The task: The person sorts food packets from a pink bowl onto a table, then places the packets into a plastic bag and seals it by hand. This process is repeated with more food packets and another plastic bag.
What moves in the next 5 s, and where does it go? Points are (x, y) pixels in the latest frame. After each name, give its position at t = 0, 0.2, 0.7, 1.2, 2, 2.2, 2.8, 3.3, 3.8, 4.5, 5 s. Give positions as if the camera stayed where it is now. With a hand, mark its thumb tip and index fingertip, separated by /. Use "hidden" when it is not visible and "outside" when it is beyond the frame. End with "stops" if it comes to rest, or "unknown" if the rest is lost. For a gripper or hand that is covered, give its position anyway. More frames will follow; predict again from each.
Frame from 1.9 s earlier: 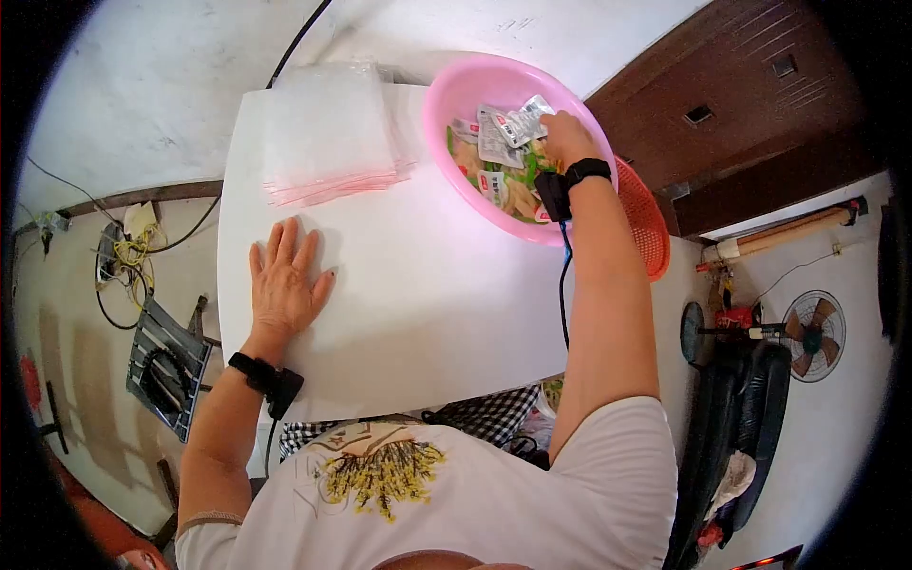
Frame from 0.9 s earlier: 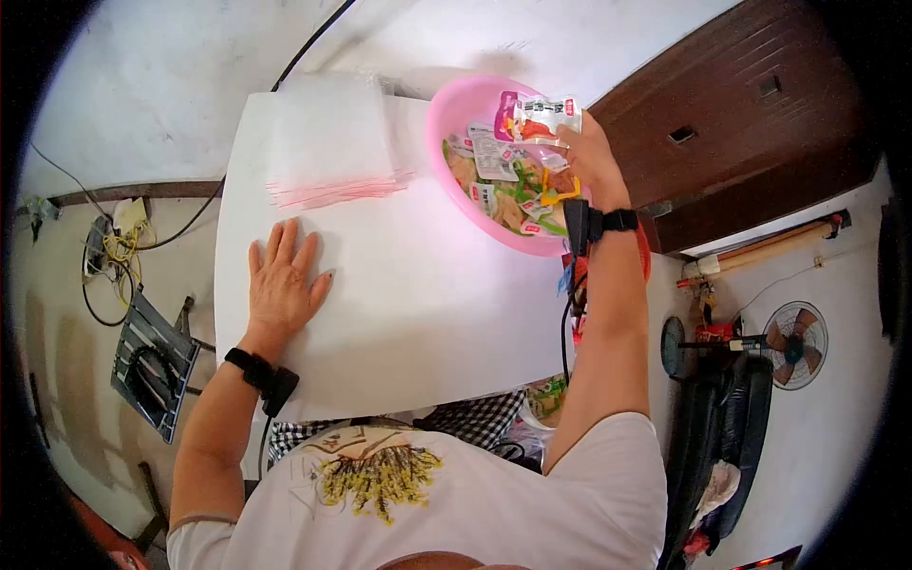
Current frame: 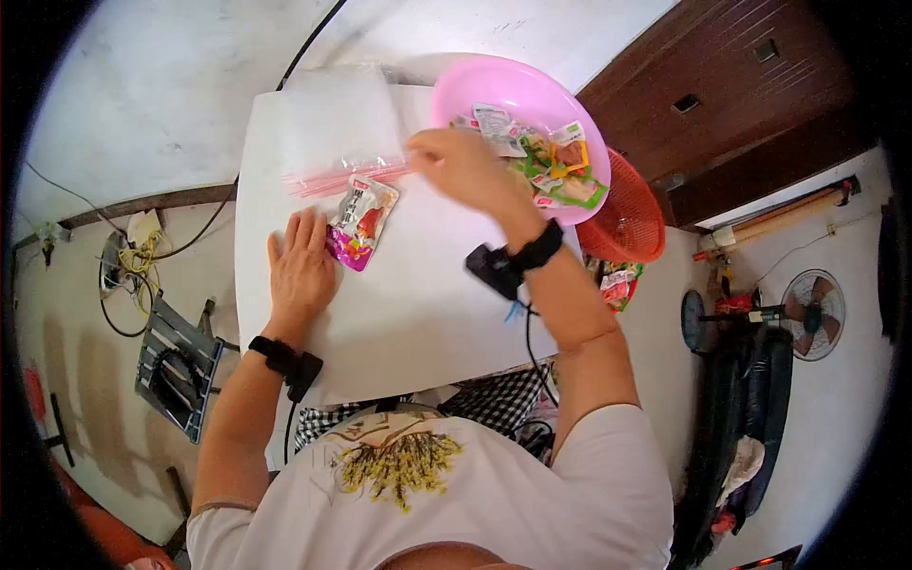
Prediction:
silver snack packet with white printed back: (497, 128) (497, 128) (494, 129) (517, 103) (423, 215) stops
yellow-edged snack packet: (569, 150) (569, 150) (569, 150) (569, 150) (569, 150) (569, 150) (560, 160) (550, 123) (533, 127) stops
right hand: (417, 162)/(414, 149) (509, 120)/(509, 117) (495, 161)/(503, 141) (542, 88)/(541, 89) (426, 255)/(423, 245) (465, 251)/(464, 226) (565, 200)/(559, 173) (566, 139)/(571, 134) (535, 164)/(527, 144) (473, 308)/(482, 283) (460, 318)/(470, 292)

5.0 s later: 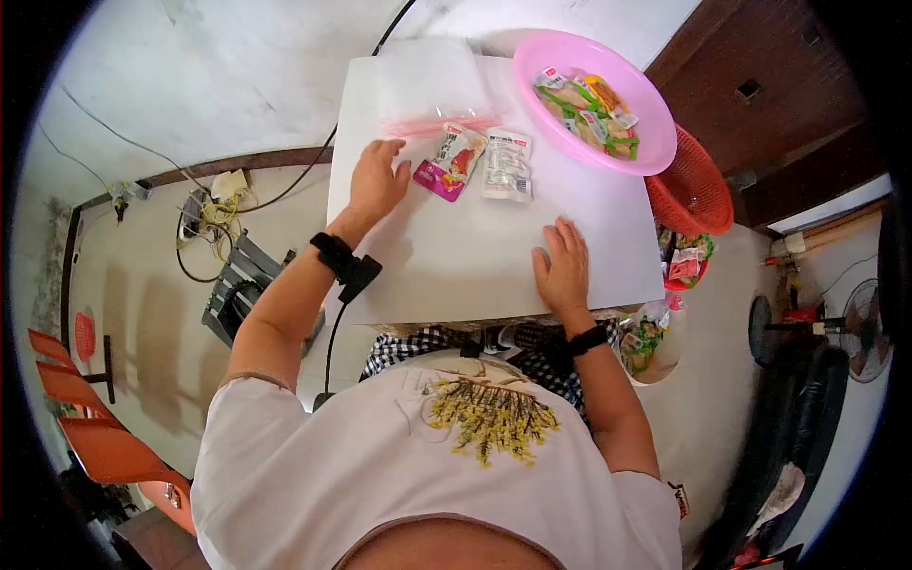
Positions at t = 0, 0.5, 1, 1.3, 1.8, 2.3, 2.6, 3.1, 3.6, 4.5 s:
red snack packet: (685, 264) (685, 264) (685, 264) (685, 264) (685, 264) (685, 264) (685, 264) (684, 273) (618, 207) (541, 209)
left hand: (406, 167)/(402, 145) (421, 127)/(420, 112) (431, 123)/(424, 115) (443, 135)/(445, 112) (564, 237)/(577, 214) (601, 254)/(613, 221) (603, 257)/(618, 224) (604, 256)/(617, 223) (600, 264)/(619, 243) (603, 281)/(625, 253)
right hand: (539, 253)/(549, 230) (544, 253)/(553, 231) (546, 256)/(556, 235) (549, 255)/(558, 237) (551, 254)/(557, 241) (698, 279)/(695, 279) (667, 276)/(668, 266) (691, 275)/(702, 270) (644, 263)/(652, 238) (676, 303)/(682, 295)

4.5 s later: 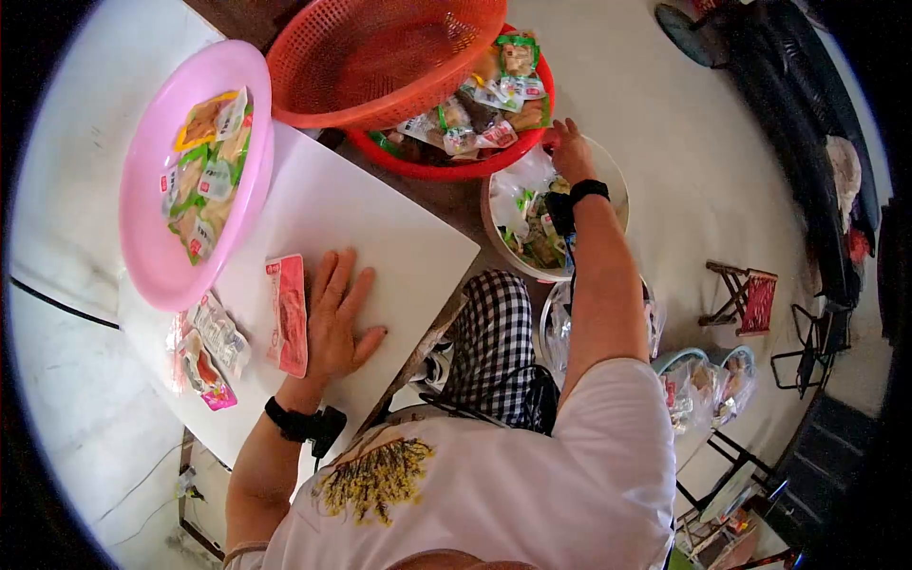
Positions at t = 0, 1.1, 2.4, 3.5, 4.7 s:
red snack packet: (551, 138) (490, 233) (274, 320) (268, 330) (227, 392)
clear zip bag: (150, 339) (150, 339) (144, 337) (143, 386) (256, 419)
left hand: (377, 330)/(364, 271) (353, 333)/(316, 285) (165, 371)/(159, 364) (167, 434)/(171, 430) (288, 464)/(284, 467)
right hand: (558, 140)/(556, 123) (563, 248)/(565, 255) (320, 357)/(310, 341) (312, 360)/(305, 340) (291, 460)/(294, 454)

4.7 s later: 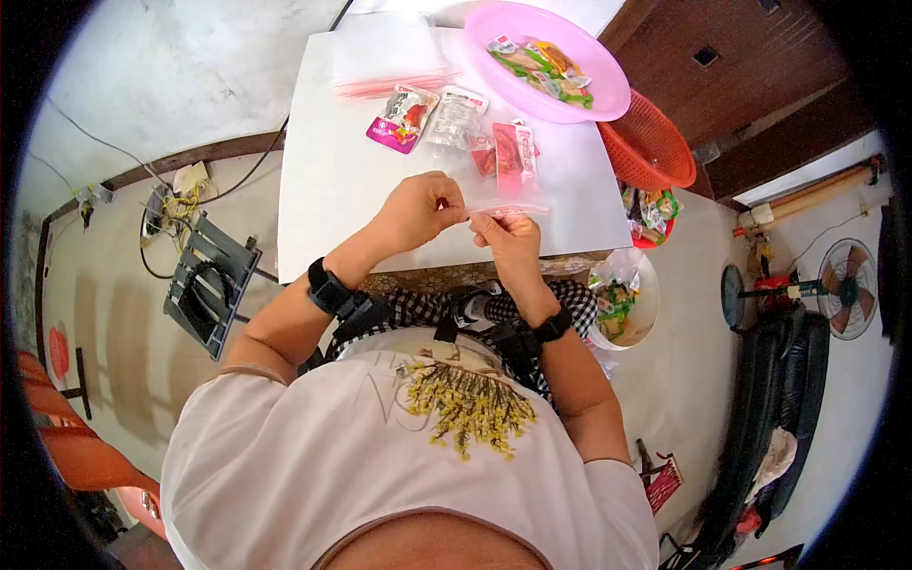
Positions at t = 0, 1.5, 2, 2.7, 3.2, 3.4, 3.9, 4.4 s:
red snack packet: (484, 157) (491, 139) (475, 103) (460, 112) stops
clear zip bag: (502, 168) (576, 171) (554, 162) (561, 162) (586, 174) (575, 172) (540, 176) (539, 182)
green-edged snack packet: hidden hidden hidden (525, 90) (548, 54) (521, 124) (503, 210) (493, 224)
left hand: (461, 215)/(453, 212) (524, 197)/(532, 166) (456, 135)/(465, 125) (529, 89)/(520, 83) (525, 36)/(526, 39) (491, 107)/(498, 108) (471, 199)/(474, 201) (461, 206)/(464, 211)
right hand: (474, 215)/(473, 216) (608, 226)/(610, 219) (561, 208)/(563, 203) (562, 209)/(564, 203) (563, 206)/(564, 206) (561, 206)/(563, 206) (552, 213)/(554, 208) (545, 215)/(549, 209)

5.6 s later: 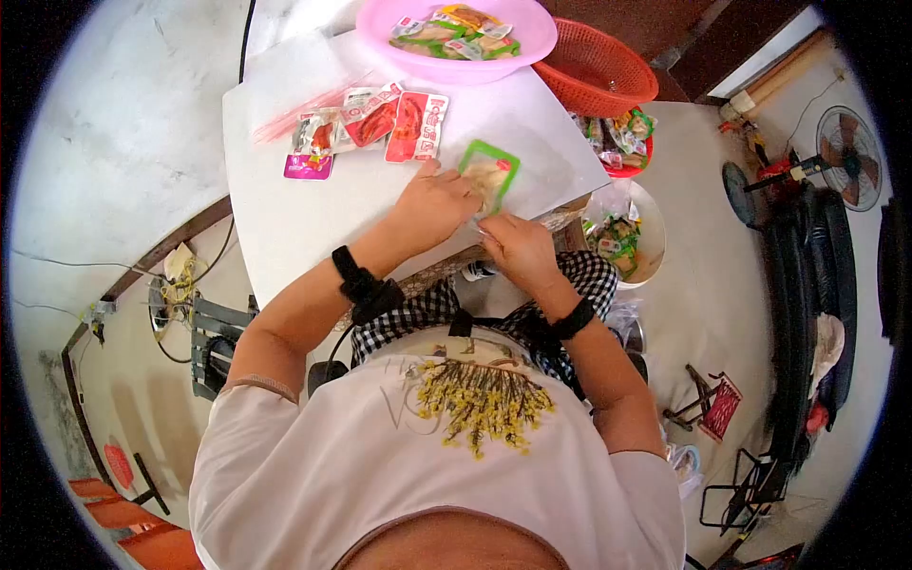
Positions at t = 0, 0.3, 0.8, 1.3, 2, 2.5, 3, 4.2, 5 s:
clear zip bag: (506, 174) (517, 154) (526, 141) (516, 147) (516, 149) (517, 152) (522, 152) (521, 144) (514, 147)
green-edged snack packet: (486, 175) (495, 147) (507, 130) (504, 130) (506, 130) (511, 132) (515, 133) (507, 118) (502, 120)
green-edged snack packet: hidden hidden (420, 38) (435, 52) (471, 31) (412, 177) (472, 205) (550, 141) (545, 144)
left hand: (461, 213)/(471, 200) (477, 186)/(478, 178) (486, 163)/(484, 156) (459, 39)/(449, 31) (465, 15)/(465, 19) (363, 153)/(372, 145) (431, 204)/(439, 200) (509, 201)/(517, 201) (411, 150)/(403, 142)
right hand: (483, 238)/(485, 225) (509, 230)/(510, 221) (513, 196)/(519, 198) (508, 195)/(514, 197) (506, 195)/(517, 198) (522, 194)/(528, 192) (529, 191)/(531, 186) (526, 206)/(524, 197) (517, 212)/(519, 208)

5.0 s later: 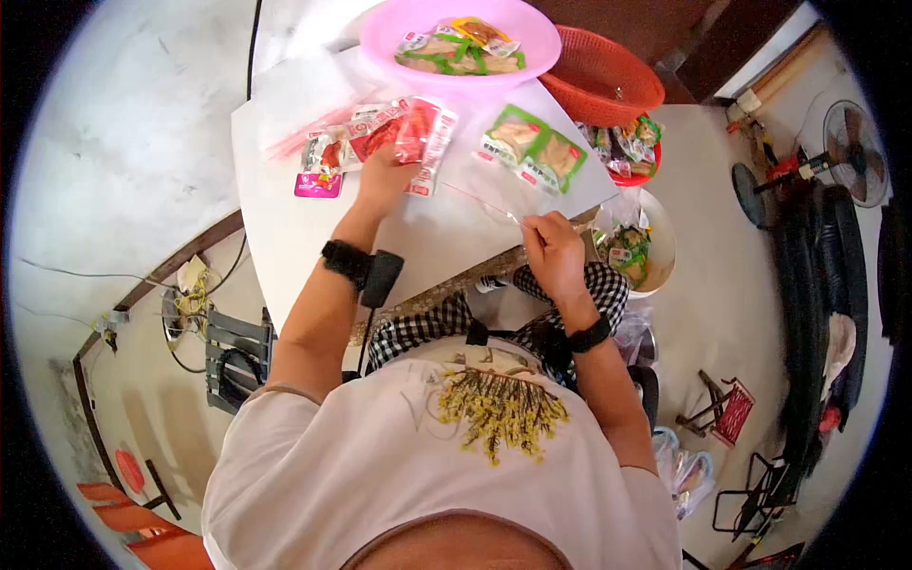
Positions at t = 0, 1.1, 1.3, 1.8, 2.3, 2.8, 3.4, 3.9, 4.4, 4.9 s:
red snack packet: (375, 131) (375, 131) (375, 131) (375, 131) (390, 128) (374, 169) (467, 232) (532, 179) (553, 164) (535, 166)
red snack packet: (425, 144) (508, 168) (517, 144) (509, 137) (506, 139) (514, 141) (520, 142) (523, 142) (512, 138) (499, 144)
green-edged snack packet: (509, 137) (522, 133) (506, 131) (502, 120) (500, 121) (509, 121) (518, 122) (522, 123) (504, 122) (486, 136)
green-edged snack packet: (551, 161) (562, 169) (561, 168) (551, 168) (550, 170) (556, 170) (559, 169) (577, 174) (575, 176) (559, 180)
left hand: (420, 167)/(411, 160) (490, 192)/(495, 185) (495, 171)/(497, 157) (490, 197)/(498, 181) (364, 142)/(353, 116) (345, 175)/(351, 158) (439, 227)/(442, 218) (517, 197)/(522, 177) (523, 196)/(532, 176) (421, 248)/(429, 237)
right hand: (525, 229)/(528, 225) (519, 217)/(521, 209) (513, 222)/(515, 215) (512, 225)/(510, 217) (511, 230)/(513, 223) (516, 222)/(520, 218) (519, 225)/(519, 215) (508, 230)/(517, 230) (516, 231)/(518, 223) (504, 219)/(504, 213)

